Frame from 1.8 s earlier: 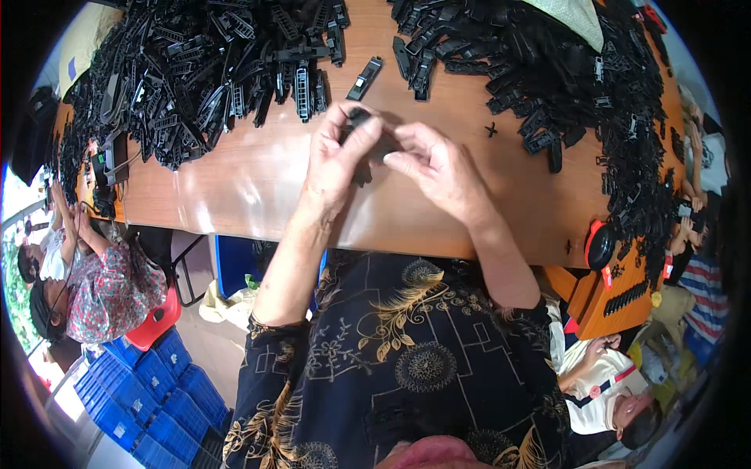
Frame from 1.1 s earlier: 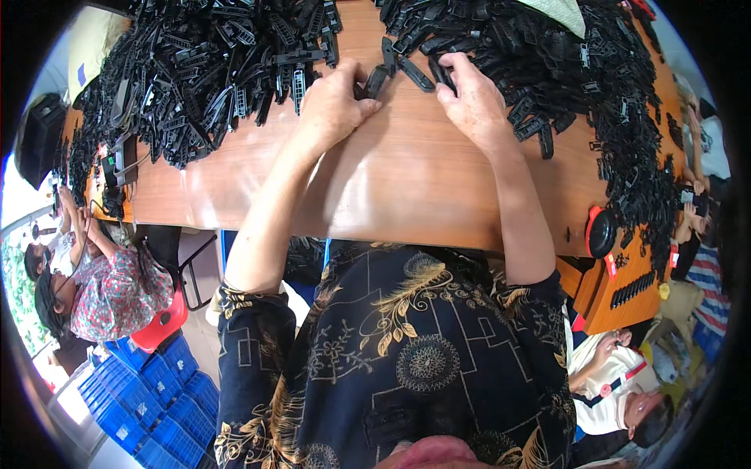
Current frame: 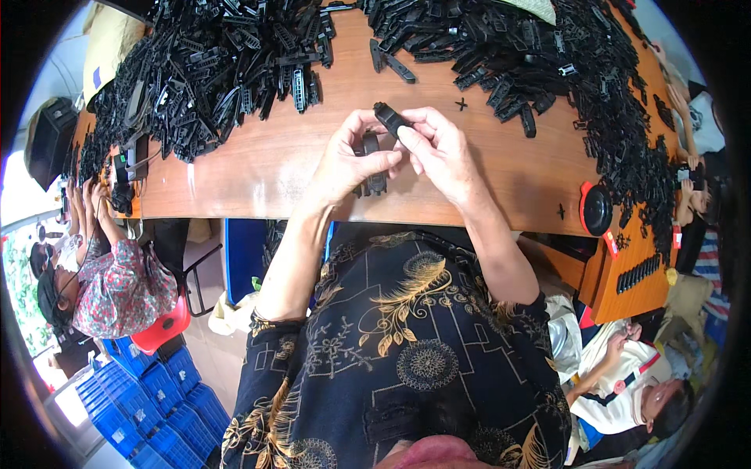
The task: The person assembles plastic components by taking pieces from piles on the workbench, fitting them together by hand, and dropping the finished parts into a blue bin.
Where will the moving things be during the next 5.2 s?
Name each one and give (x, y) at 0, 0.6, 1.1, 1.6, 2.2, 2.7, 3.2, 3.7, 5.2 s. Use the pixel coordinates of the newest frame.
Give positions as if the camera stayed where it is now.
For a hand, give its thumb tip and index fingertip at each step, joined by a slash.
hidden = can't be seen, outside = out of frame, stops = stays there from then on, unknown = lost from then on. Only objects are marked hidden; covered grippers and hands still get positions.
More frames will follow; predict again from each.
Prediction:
black plastic clip assembly: (375, 181) (349, 178) (323, 192) (301, 224) hidden hidden hidden hidden hidden
black plastic base with metal insert: (370, 145) (361, 153) (324, 165) (296, 197) hidden hidden hidden hidden hidden
black plastic cover: (391, 120) (353, 136) (318, 153) (295, 188) hidden hidden hidden hidden hidden
black plastic cover: (400, 69) (400, 69) (400, 69) (400, 69) (398, 68) (386, 94) (386, 131) (396, 132) (353, 126)
black plastic base with metal insert: (299, 89) (299, 89) (299, 89) (299, 89) (299, 89) (301, 90) (333, 122) (356, 131) (343, 129)
left hand: (397, 147)/(389, 124) (350, 146)/(353, 126) (317, 169)/(319, 147) (295, 204)/(298, 185) (280, 130)/(274, 118) (302, 110)/(294, 92) (344, 142)/(333, 117) (369, 152)/(354, 124) (348, 122)/(350, 113)
right hand: (400, 132)/(396, 120) (360, 170)/(381, 124) (330, 182)/(337, 154) (317, 209)/(320, 183) (407, 72)/(416, 63) (389, 103)/(385, 101) (387, 139)/(387, 123) (393, 131)/(385, 121) (356, 143)/(367, 137)

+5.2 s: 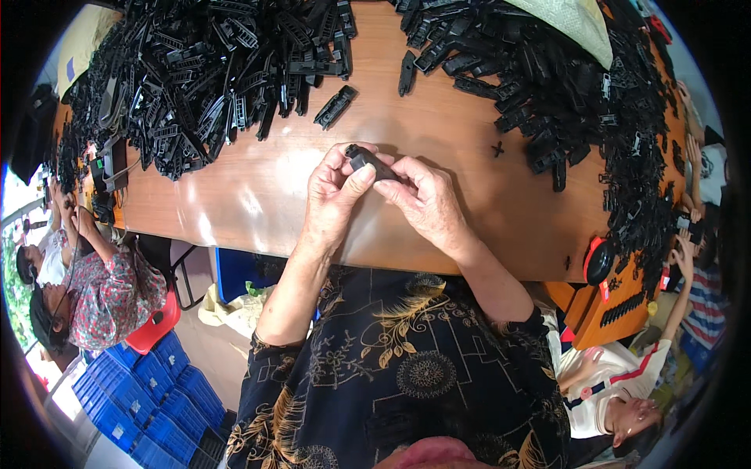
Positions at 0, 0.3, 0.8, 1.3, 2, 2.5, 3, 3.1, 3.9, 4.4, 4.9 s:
black plastic cover: (374, 164) (296, 139) hidden hidden hidden hidden hidden hidden hidden hidden hidden
black plastic cover: (407, 73) (407, 73) (399, 86) (430, 113) (427, 172) (428, 176) (408, 184) (403, 187) (253, 282) hidden hidden
black plastic base with metal insert: (365, 171) (294, 147) hidden hidden hidden hidden hidden hidden hidden hidden hidden
black plastic cover: (336, 107) (336, 107) (376, 138) (403, 204) (403, 204) (403, 204) (403, 204) (403, 204) (403, 204) (406, 176) (369, 171)
black plastic base with metal insert: hidden hidden hidden (320, 74) (366, 151) (401, 160) (388, 167) (393, 188) (252, 286) hidden hidden
left hand: (372, 165)/(373, 149) (320, 131)/(319, 134) (376, 154)/(376, 135) (298, 73)/(302, 56) (394, 176)/(403, 144) (428, 178)/(406, 126) (403, 171)/(387, 136) (391, 176)/(380, 145) (268, 277)/(254, 257) (271, 145)/(268, 135) (308, 177)/(301, 147)
right hand: (377, 185)/(389, 175) (410, 110)/(428, 105) (407, 99)/(419, 92) (434, 123)/(439, 107) (426, 187)/(434, 163) (427, 189)/(441, 171) (406, 197)/(418, 178) (405, 201)/(421, 176) (380, 217)/(384, 193) (414, 181)/(408, 161) (381, 180)/(378, 157)

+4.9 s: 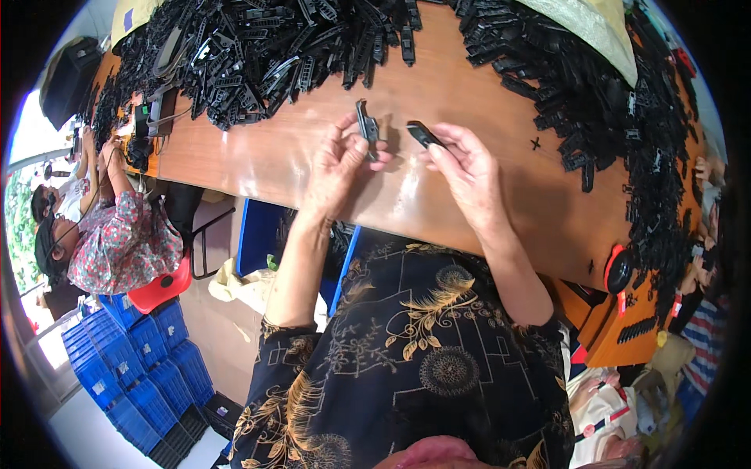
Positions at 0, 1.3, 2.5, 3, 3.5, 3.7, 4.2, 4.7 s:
black plastic cover: (426, 137) (405, 124) (480, 82) (492, 87) (480, 84) (478, 71) (272, 213) hidden
black plastic base with metal insert: (367, 129) (407, 123) (484, 86) (494, 91) (481, 87) (479, 74) (280, 206) hidden
left hand: (365, 139)/(360, 115) (419, 134)/(420, 120) (483, 86)/(492, 80) (492, 88)/(504, 88) (501, 96)/(509, 89) (498, 84)/(501, 81) (292, 202)/(281, 185) (230, 135)/(211, 129)
right hand: (433, 151)/(432, 132) (427, 154)/(420, 138) (491, 113)/(492, 96) (507, 119)/(508, 102) (499, 112)/(504, 93) (491, 102)/(495, 81) (459, 79)/(448, 85) (454, 86)/(450, 93)

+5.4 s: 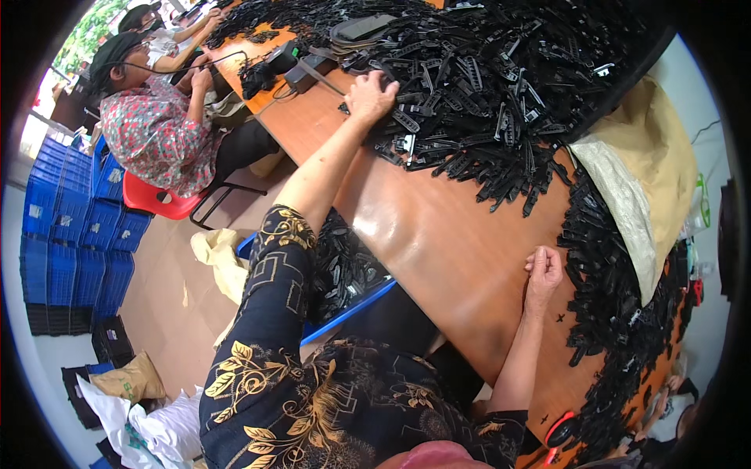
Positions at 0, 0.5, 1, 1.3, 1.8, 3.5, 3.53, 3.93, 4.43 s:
bunch of black plastic bases: (399, 111) (414, 118) (442, 143) (434, 153) (409, 147) (467, 204) (468, 205) (473, 213) (473, 213)
pale yellow woven sack: (640, 176) (640, 176) (640, 176) (640, 176) (640, 176) (640, 176) (640, 176) (640, 176) (656, 189)
left hand: (397, 84)/(378, 72) (410, 108)/(399, 98) (433, 129)/(419, 113) (412, 153)/(404, 128) (383, 122)/(370, 110) (460, 170)/(453, 155) (462, 176)/(455, 161) (466, 184)/(461, 168) (465, 190)/(463, 177)
right hand: (540, 249)/(535, 251) (539, 243)/(535, 245) (539, 243)/(535, 245) (539, 247)/(536, 247) (539, 249)/(536, 249) (531, 244)/(549, 230) (535, 241)/(557, 225) (598, 204)/(608, 197) (623, 169)/(633, 169)

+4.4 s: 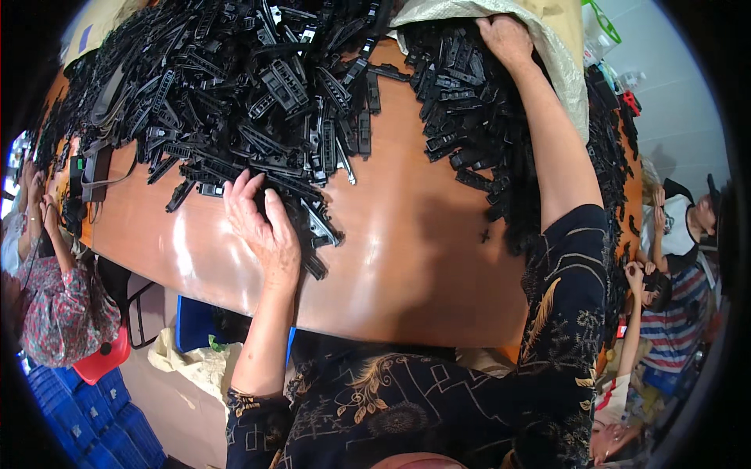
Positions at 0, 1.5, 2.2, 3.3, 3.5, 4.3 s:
bunch of black plastic covers: (469, 76) (480, 137) (467, 155) (474, 186) (469, 189) (485, 207)
pale yellow woven sack: (540, 26) (543, 65) (588, 140) (581, 174) stops
left hand: (270, 192)/(260, 176) (263, 186)/(260, 173) (249, 187)/(249, 174) (251, 177)/(253, 166) (252, 175)/(252, 165) (232, 205)/(232, 184)
right hand: (480, 21)/(495, 16) (544, 73)/(551, 64) (522, 108)/(529, 95) (522, 160)/(531, 153) (520, 160)/(526, 154) (561, 207)/(550, 198)

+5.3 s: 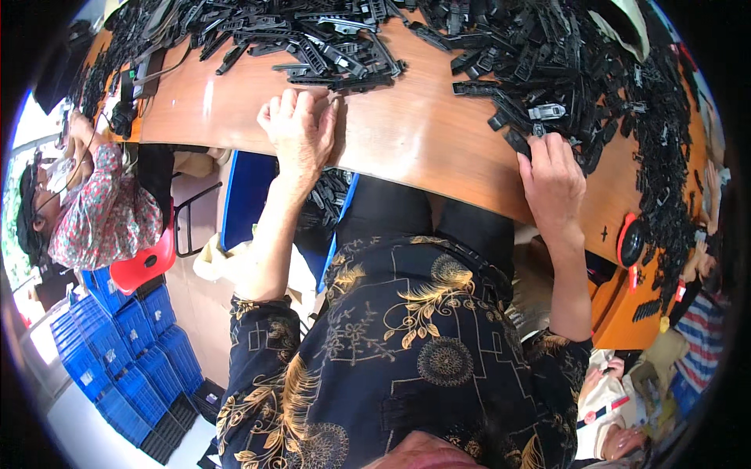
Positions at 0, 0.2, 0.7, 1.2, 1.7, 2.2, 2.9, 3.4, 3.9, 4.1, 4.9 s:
black plastic cover: (518, 142) (504, 149) (500, 148) (439, 128) (435, 148) (421, 152) (279, 78) (329, 90) (386, 108) (407, 121) (356, 168)
black plastic base with metal insert: (361, 82) (362, 82) (375, 87) (425, 115) (422, 138) (425, 171) (277, 84) (328, 96) (382, 113) (403, 126) (354, 173)
black plastic cover: hidden hidden hidden (536, 143) (536, 143) (536, 143) (536, 143) (519, 144) (505, 124) (462, 129) (391, 151)
black plastic base with metal insert: hidden hidden hidden hidden hidden hidden hidden hidden (421, 100) (436, 113) (391, 168)
left hand: (333, 104)/(324, 92) (341, 96)/(336, 80) (364, 106)/(359, 96) (433, 147)/(423, 103) (428, 148)/(419, 125) (415, 157)/(419, 136) (293, 77)/(303, 59) (304, 57)/(317, 39) (416, 106)/(420, 88) (436, 127)/(435, 104) (387, 165)/(385, 136)
right hand: (519, 155)/(534, 142) (510, 162)/(513, 147) (512, 150)/(510, 132) (438, 146)/(447, 126) (430, 163)/(440, 140) (423, 193)/(429, 156) (522, 163)/(540, 149) (524, 160)/(520, 143) (502, 124)/(495, 102) (470, 134)/(461, 104) (393, 192)/(403, 156)

